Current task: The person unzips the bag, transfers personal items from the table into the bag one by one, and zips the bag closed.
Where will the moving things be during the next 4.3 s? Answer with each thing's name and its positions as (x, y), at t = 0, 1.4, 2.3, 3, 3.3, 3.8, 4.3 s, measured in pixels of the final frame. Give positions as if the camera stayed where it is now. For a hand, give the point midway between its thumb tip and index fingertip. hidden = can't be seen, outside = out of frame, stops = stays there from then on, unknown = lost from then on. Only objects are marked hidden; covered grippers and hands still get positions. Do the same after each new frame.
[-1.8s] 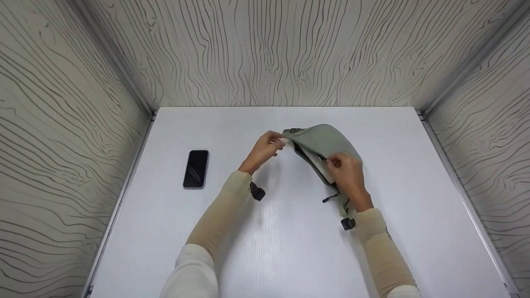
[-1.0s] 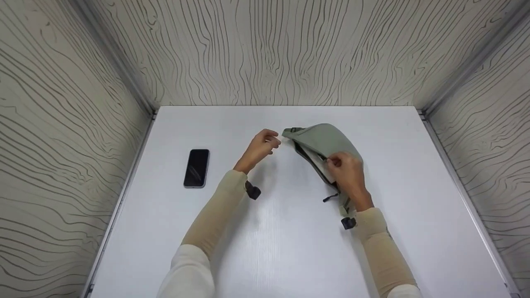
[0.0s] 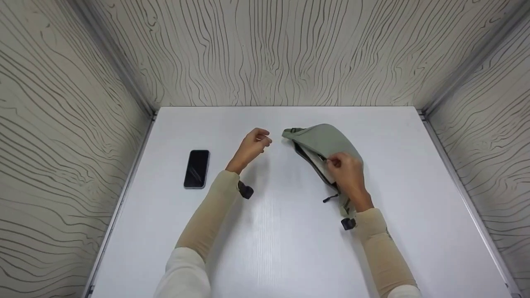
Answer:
left hand: (275, 144) (262, 140) (250, 138) (244, 137) (241, 138) (235, 138) (229, 139)

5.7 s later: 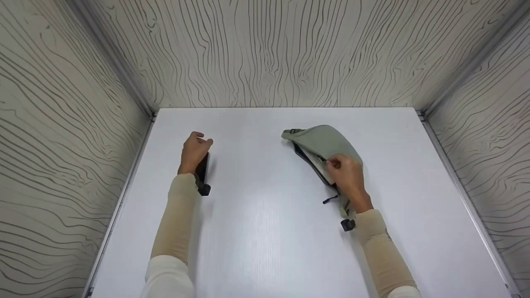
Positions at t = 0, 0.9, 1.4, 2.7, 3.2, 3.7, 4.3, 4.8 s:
left hand: (214, 145) (207, 153) (206, 159) (206, 166) (203, 168) (205, 170) (205, 170) (203, 166)

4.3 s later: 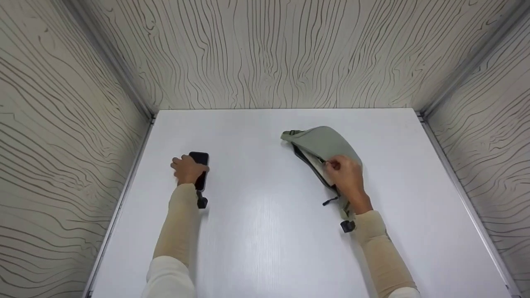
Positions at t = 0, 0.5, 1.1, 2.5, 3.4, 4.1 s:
black smartphone: (199, 171) (200, 169) (202, 169) (207, 165) (215, 160) (224, 159)
left hand: (204, 171) (202, 168) (205, 164) (212, 163) (220, 157) (229, 156)

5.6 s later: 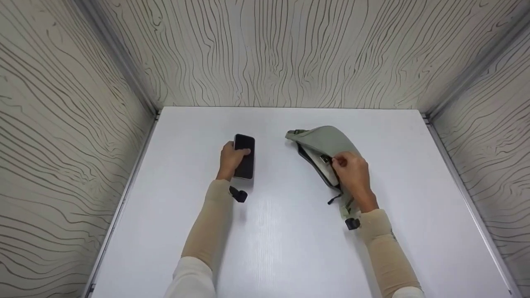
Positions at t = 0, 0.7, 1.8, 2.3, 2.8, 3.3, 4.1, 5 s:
black smartphone: (244, 156) (250, 158) (264, 158) (270, 159) (276, 160) (280, 160) (287, 162) (296, 164)
left hand: (250, 154) (256, 155) (270, 156) (278, 157) (283, 157) (287, 158) (295, 161) (305, 163)

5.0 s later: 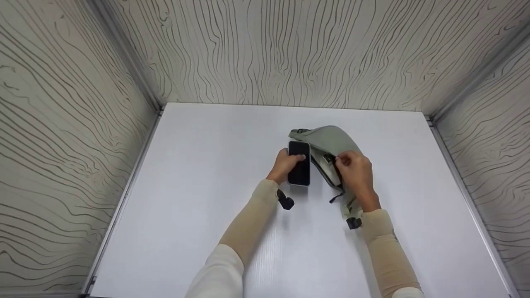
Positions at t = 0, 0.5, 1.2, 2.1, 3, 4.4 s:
black smartphone: (299, 163) (303, 165) (306, 168) (313, 168) (320, 165) (328, 166)
left hand: (307, 162) (311, 165) (314, 167) (320, 168) (323, 165) (330, 167)

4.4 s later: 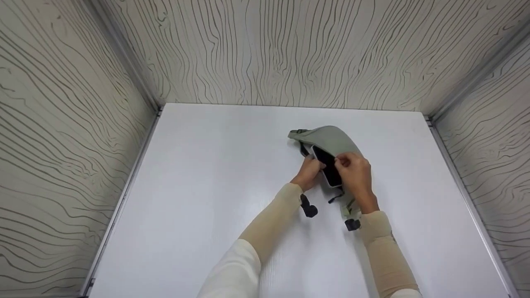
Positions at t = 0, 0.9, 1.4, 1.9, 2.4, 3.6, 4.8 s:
left hand: (330, 167) (332, 171) (332, 170) (334, 174) (338, 172) (337, 174) (319, 165)

